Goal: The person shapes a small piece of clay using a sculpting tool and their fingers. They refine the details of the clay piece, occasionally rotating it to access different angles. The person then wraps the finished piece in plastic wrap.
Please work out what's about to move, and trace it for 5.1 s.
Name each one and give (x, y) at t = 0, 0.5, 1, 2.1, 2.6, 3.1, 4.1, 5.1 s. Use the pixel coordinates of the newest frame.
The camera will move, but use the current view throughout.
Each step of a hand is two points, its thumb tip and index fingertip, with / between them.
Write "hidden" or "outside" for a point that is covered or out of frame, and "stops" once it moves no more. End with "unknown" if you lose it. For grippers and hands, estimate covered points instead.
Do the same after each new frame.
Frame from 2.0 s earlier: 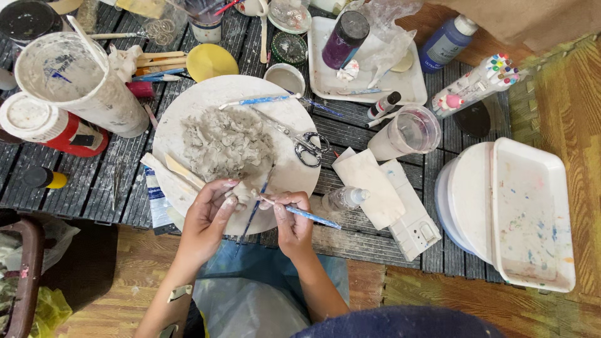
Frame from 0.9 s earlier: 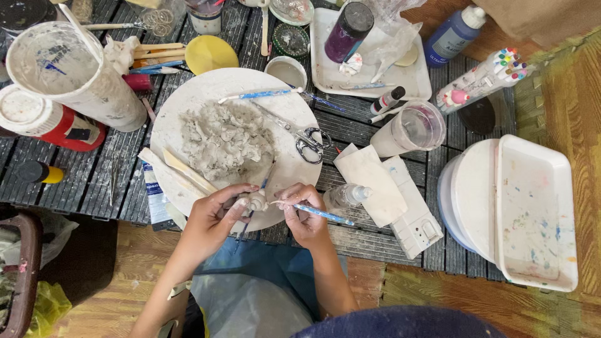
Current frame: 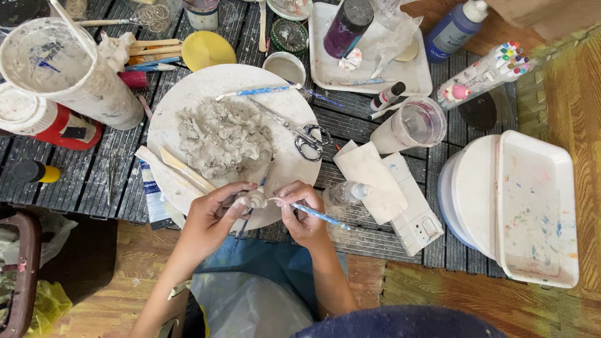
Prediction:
blue-handled pointed sculpting tool: (313, 212) (312, 212) (315, 220) (315, 221) (312, 223) (299, 239) (285, 241) (305, 217)
left hand: (244, 202)/(252, 187) (245, 203)/(253, 187) (245, 202)/(253, 187) (246, 202)/(253, 187) (244, 202)/(249, 185) (237, 197)/(243, 180) stops
right hand: (281, 203)/(287, 202) (281, 204)/(287, 202) (294, 197)/(288, 193) (293, 196)/(286, 195) (289, 199)/(283, 197) (275, 206)/(285, 205) (269, 212)/(278, 209) (275, 206)/(282, 204)

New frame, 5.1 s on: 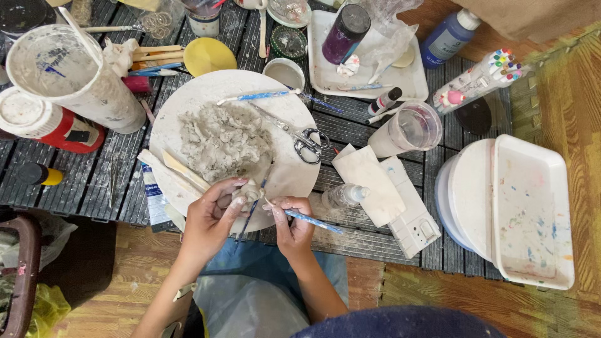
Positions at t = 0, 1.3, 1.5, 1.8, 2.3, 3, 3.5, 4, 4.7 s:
blue-handled pointed sculpting tool: (305, 218) (304, 218) (304, 218) (303, 218) (307, 218) (305, 216) (315, 225) (308, 234) (293, 222)
left hand: (241, 202)/(243, 182) (241, 202)/(243, 183) (241, 202)/(242, 182) (241, 202)/(242, 181) (241, 201)/(242, 182) (241, 202)/(243, 183) (240, 201)/(242, 181) (231, 196)/(240, 182) (228, 198)/(238, 183)
right hand: (276, 208)/(283, 205) (274, 207)/(280, 205) (273, 207)/(280, 204) (272, 206)/(279, 204) (277, 208)/(284, 205) (275, 207)/(282, 204) (288, 203)/(285, 199) (282, 205)/(275, 202) (255, 205)/(267, 195)

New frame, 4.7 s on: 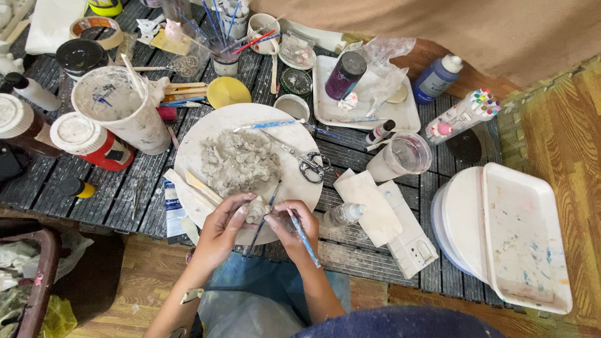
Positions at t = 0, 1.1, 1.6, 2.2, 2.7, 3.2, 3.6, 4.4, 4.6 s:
small gray clay figure: (256, 210) (256, 212) (257, 211) (257, 211) (256, 211) (257, 209) (243, 195) stops
blue-handled pointed sculpting tool: (301, 235) (303, 238) (304, 244) (311, 243) (299, 236) (306, 232) (289, 203) hidden hidden
left hand: (244, 211)/(253, 198) (246, 212)/(254, 199) (247, 212)/(254, 199) (248, 212)/(256, 199) (245, 212)/(254, 199) (242, 209)/(253, 197) (221, 196)/(238, 183) (227, 197)/(238, 184) (227, 198)/(237, 184)
right hand: (268, 219)/(279, 209) (284, 210)/(280, 206) (284, 215)/(282, 211) (289, 213)/(285, 209) (268, 221)/(287, 200) (273, 219)/(290, 197) (300, 190)/(300, 170) (247, 214)/(264, 179) (254, 210)/(266, 185)

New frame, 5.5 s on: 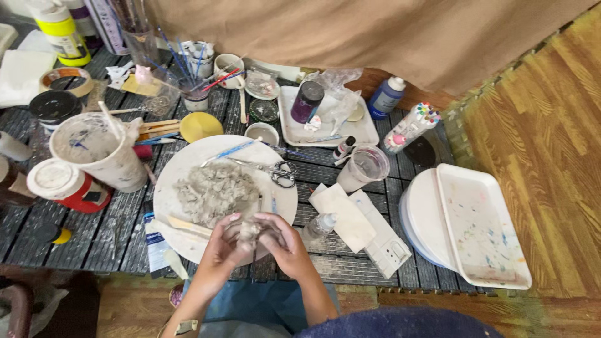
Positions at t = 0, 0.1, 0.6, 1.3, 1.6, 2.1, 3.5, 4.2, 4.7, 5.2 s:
small gray clay figure: (248, 231) (249, 230) (248, 227) (262, 224) (266, 226) (266, 232) (239, 227) (248, 240) stops
round white turntable: (225, 200) (225, 200) (225, 200) (231, 198) (232, 196) (230, 197) (228, 200) (236, 209) stops
clear plastic bag with metal rings: (160, 105) (160, 105) (160, 105) (160, 105) (160, 105) (160, 105) (160, 105) (160, 105) (160, 105) (178, 100)
left hand: (247, 248)/(239, 214) (259, 255)/(243, 213) (255, 244)/(240, 209) (267, 237)/(261, 210) (270, 240)/(260, 213) (261, 246)/(259, 219) (230, 251)/(226, 232) (225, 182)/(229, 172) (205, 142)/(215, 134) (160, 101)/(151, 92)
right hand: (262, 235)/(256, 217) (278, 217)/(267, 206) (264, 264)/(279, 248) (286, 236)/(291, 231) (285, 237)/(290, 232) (282, 239)/(288, 230) (252, 222)/(246, 207) (329, 208)/(321, 200) (325, 148)/(321, 137) (295, 132)/(293, 124)

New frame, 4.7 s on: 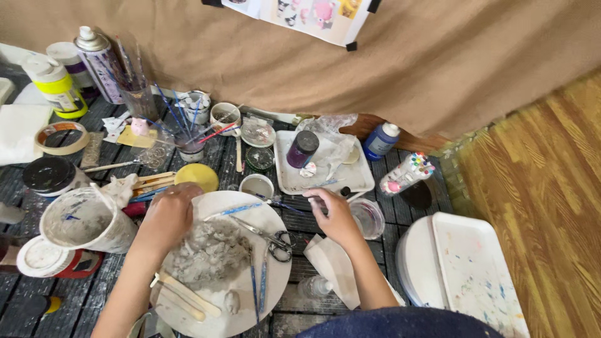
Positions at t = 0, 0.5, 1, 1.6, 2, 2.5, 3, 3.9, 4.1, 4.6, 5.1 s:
clear plastic bag with metal rings: (157, 155) (165, 145) (156, 127) (267, 204) (259, 219) (256, 226) (260, 228) (257, 225) (255, 225) (256, 223) (288, 172)
left hand: (189, 202)/(199, 192) (146, 146)/(137, 137) (136, 127)/(132, 127) (271, 203)/(266, 198) (248, 205)/(256, 192) (249, 212)/(249, 201) (259, 217)/(269, 201) (253, 212)/(257, 206) (250, 206)/(255, 197) (255, 206)/(248, 199) (242, 197)/(247, 181)
right hand: (313, 204)/(308, 193) (282, 188)/(280, 179) (288, 179)/(285, 173) (286, 186)/(288, 179) (302, 178)/(305, 175) (280, 201)/(284, 180) (275, 206)/(275, 195) (289, 192)/(292, 185) (286, 201)/(292, 198) (284, 201)/(283, 178) (296, 156)/(293, 150)

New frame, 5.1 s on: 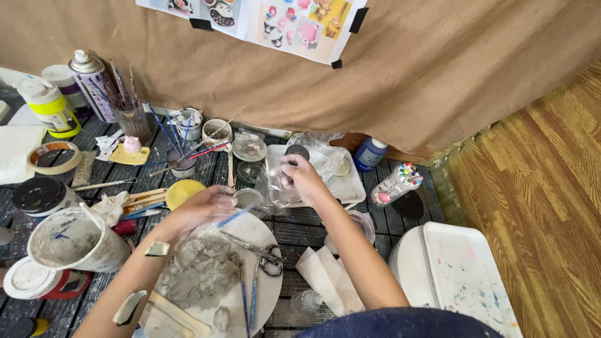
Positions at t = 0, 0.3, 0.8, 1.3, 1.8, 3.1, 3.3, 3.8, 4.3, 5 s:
clear plastic bag with metal rings: (275, 183) (256, 154) (242, 141) (232, 145) (229, 149) (207, 165) (196, 177) (177, 185) (205, 333) outside
left hand: (230, 209)/(235, 194) (238, 182)/(240, 181) (209, 143)/(228, 145) (213, 137)/(209, 127) (213, 137)/(212, 134) (189, 166)/(192, 162) (178, 179)/(181, 177) (175, 178)/(133, 166) outside/(206, 320) outside
right hand: (282, 167)/(279, 161) (275, 142)/(276, 143) (278, 138)/(276, 137) (258, 154)/(251, 155) (263, 156)/(253, 146) (265, 155)/(263, 157) (280, 157)/(278, 159) (288, 199)/(289, 202) (233, 310)/(231, 307) (189, 310)/(186, 296)

